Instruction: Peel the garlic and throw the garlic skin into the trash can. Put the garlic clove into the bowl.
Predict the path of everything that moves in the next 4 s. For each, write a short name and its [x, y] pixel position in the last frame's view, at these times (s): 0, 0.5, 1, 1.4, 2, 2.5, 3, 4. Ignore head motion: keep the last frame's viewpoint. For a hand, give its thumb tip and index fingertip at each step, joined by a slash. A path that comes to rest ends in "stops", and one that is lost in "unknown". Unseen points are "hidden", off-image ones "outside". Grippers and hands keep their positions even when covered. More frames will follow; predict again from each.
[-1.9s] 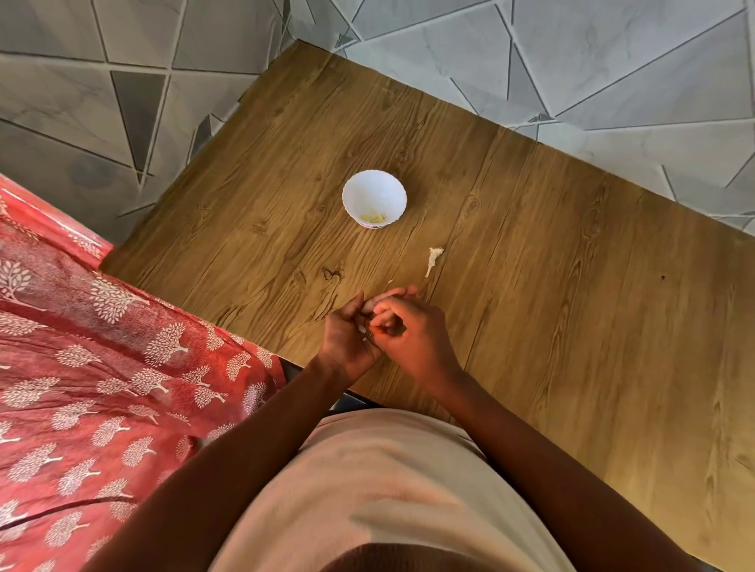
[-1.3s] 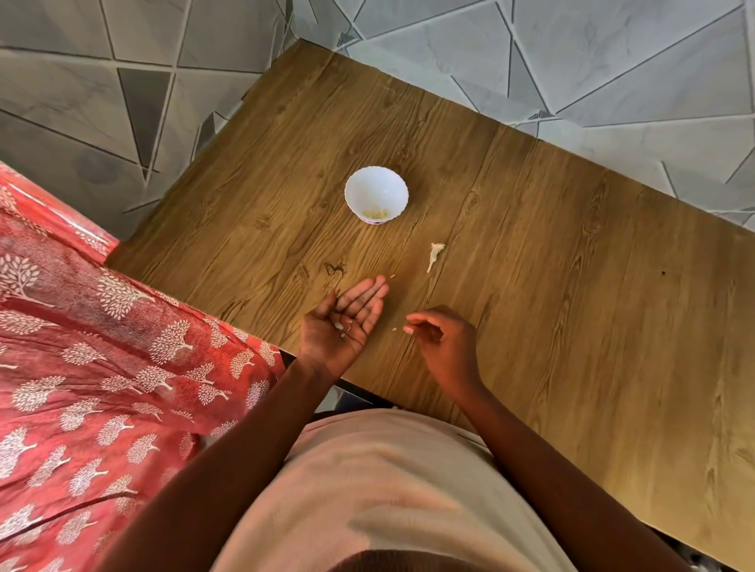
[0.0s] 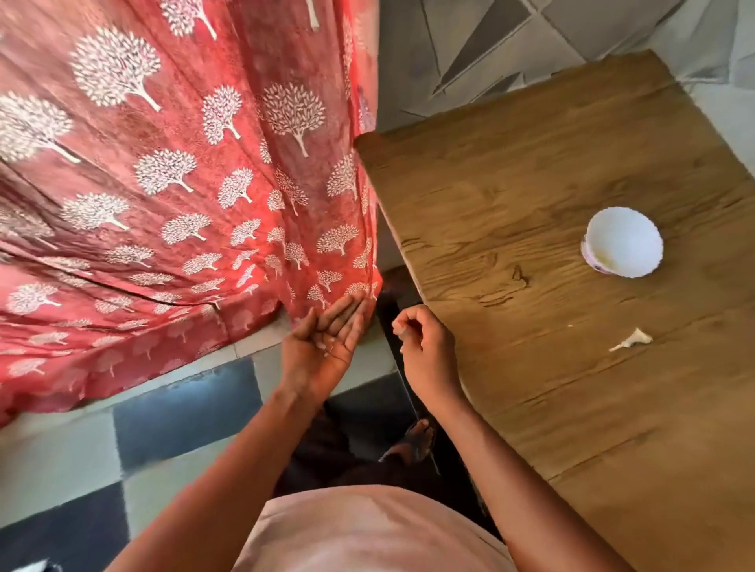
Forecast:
red curtain with tree print: [189, 177] [189, 177] [273, 248] [277, 243] [256, 230] [246, 232] [268, 202] [268, 202]
small garlic skin scraps: [324, 347] [292, 287] [296, 289] [298, 279] [261, 274] [288, 262] hidden hidden
left hand: [324, 307]/[361, 300] [296, 267]/[316, 263] [298, 271]/[314, 267] [299, 263]/[315, 258] [260, 257]/[272, 249] [286, 248]/[298, 243] [300, 275]/[318, 275] [303, 278]/[321, 281]
right hand: [404, 326]/[398, 326] [339, 292]/[339, 291] [350, 280]/[356, 276] [349, 286]/[349, 285] [296, 226]/[291, 219] [304, 222]/[306, 222] [309, 288]/[307, 285] [322, 288]/[326, 280]

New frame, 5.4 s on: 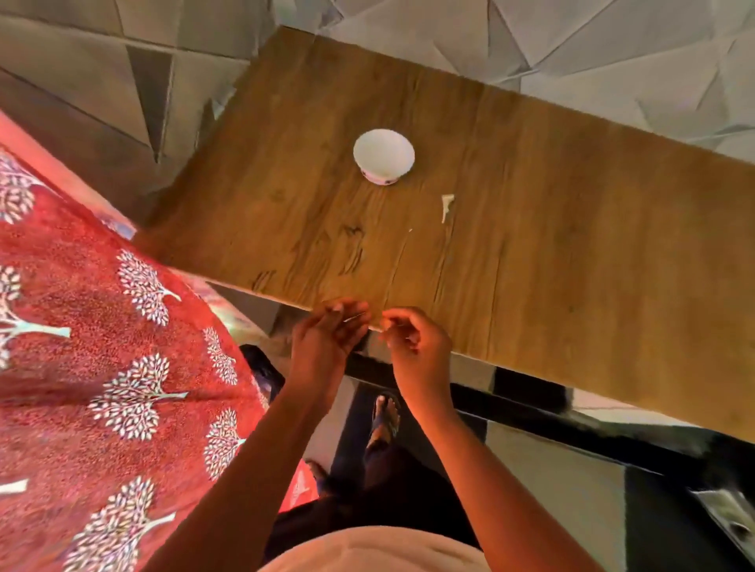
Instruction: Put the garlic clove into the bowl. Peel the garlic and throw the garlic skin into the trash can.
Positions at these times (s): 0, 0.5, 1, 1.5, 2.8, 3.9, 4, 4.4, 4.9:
slender garlic clove: [446, 205] [446, 205] [446, 205] [446, 205] [456, 202] [462, 203] [461, 203] [459, 206] [456, 215]
left hand: [344, 312]/[356, 304] [402, 237]/[409, 223] [403, 208]/[410, 205] [375, 177]/[393, 155] [452, 204]/[452, 197] [439, 212]/[451, 205] [439, 216]/[450, 204] [457, 203]/[458, 202] [449, 213]/[454, 221]
right hand: [389, 325]/[384, 317] [442, 257]/[437, 242] [443, 257]/[437, 242] [437, 254]/[436, 240] [464, 197]/[462, 187] [473, 199]/[472, 192] [472, 199]/[471, 192] [468, 198]/[465, 194] [466, 207]/[460, 201]

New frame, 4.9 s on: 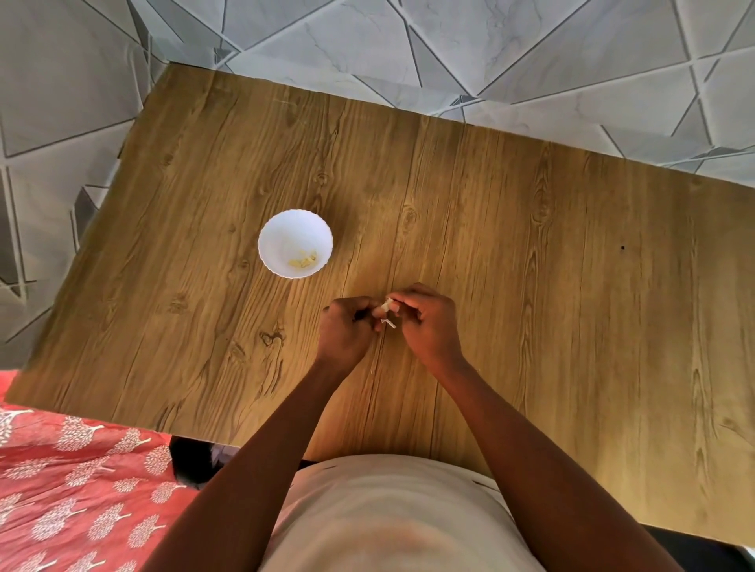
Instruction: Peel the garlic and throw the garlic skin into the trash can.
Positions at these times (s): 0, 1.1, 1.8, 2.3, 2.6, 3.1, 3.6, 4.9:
slender garlic clove: [387, 307] [384, 304] [384, 315] [398, 327] [396, 338] hidden hidden [377, 358]
left hand: [378, 308]/[383, 321] [383, 315]/[380, 304] [380, 314]/[379, 302] [389, 326]/[388, 318] [393, 336]/[394, 336] [350, 388]/[357, 377] [352, 393]/[355, 378] [368, 367]/[379, 372]
right hand: [396, 301]/[390, 293] [389, 302]/[389, 291] [405, 312]/[405, 303] [405, 330]/[412, 311] [403, 344]/[407, 329] [389, 387]/[382, 380] [389, 386]/[382, 384] [391, 358]/[387, 358]

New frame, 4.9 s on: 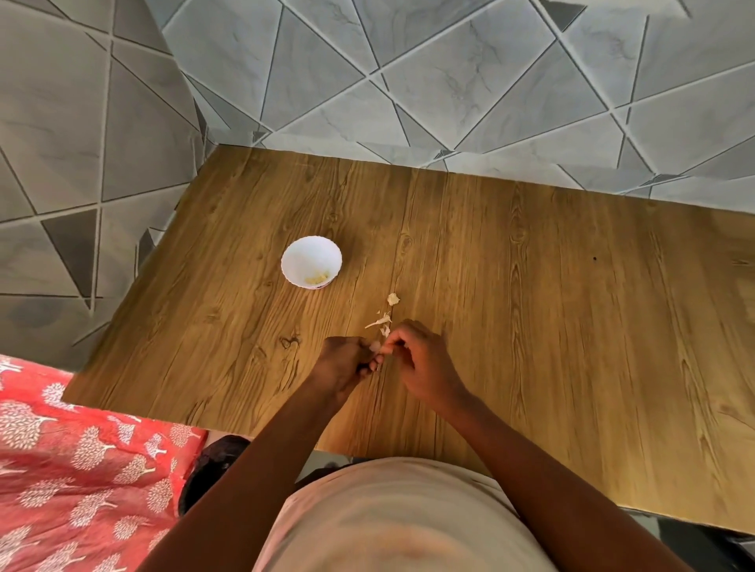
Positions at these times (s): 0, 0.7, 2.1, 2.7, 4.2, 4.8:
right hand: [392, 346]/[388, 345] [385, 346]/[386, 351] [379, 359]/[376, 356] [386, 351]/[384, 348] [393, 351]/[394, 357] [387, 351]/[384, 347]

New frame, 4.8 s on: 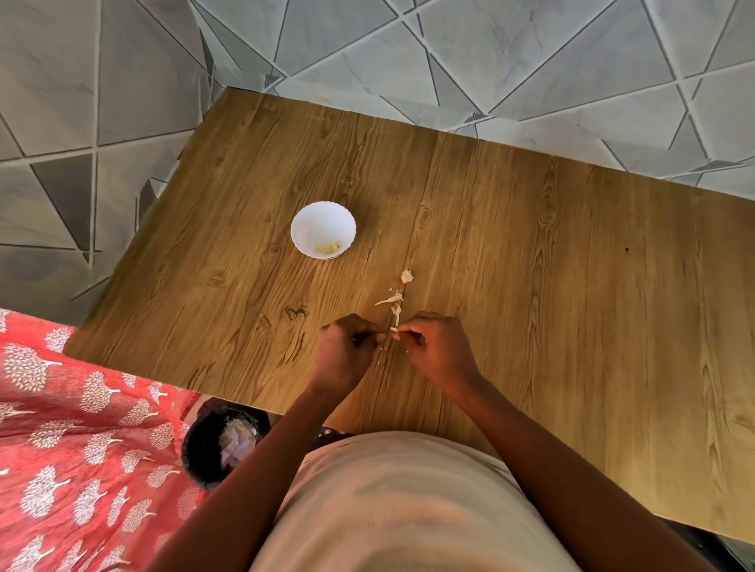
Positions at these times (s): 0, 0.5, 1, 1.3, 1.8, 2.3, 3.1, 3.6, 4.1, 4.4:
left hand: [375, 338]/[383, 333] [370, 328]/[385, 333] [385, 338]/[388, 335] [383, 317]/[387, 329] [388, 323]/[387, 336] [378, 324]/[387, 333] [389, 326]/[392, 323] [389, 323]/[394, 321] [385, 322]/[390, 321] [376, 329]/[380, 321]

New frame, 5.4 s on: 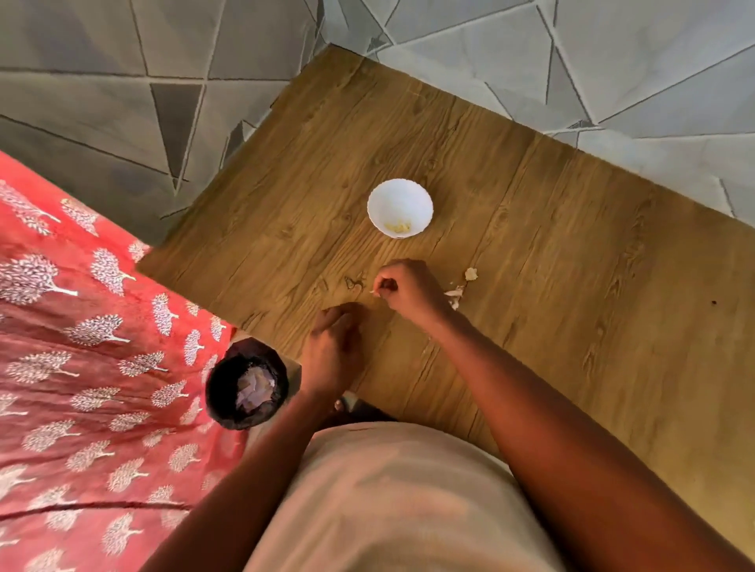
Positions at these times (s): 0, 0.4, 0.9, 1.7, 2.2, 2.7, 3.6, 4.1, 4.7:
papery garlic skin strip: [454, 304] [454, 304] [454, 304] [430, 312] [426, 339] [406, 340] [370, 340] [367, 339] [341, 342]
left hand: [350, 335]/[361, 315] [355, 335]/[362, 323] [388, 343]/[398, 320] [398, 350]/[408, 323] [398, 349]/[408, 323] [383, 341]/[396, 320] [382, 305]/[423, 312] [381, 301]/[419, 305] [354, 305]/[390, 310]
right hand: [380, 293]/[375, 292] [413, 312]/[401, 301] [428, 353]/[423, 332] [436, 324]/[443, 303] [469, 360]/[470, 330] [419, 371]/[420, 341] [378, 341]/[376, 330] [408, 323]/[411, 312] [422, 378]/[427, 362]

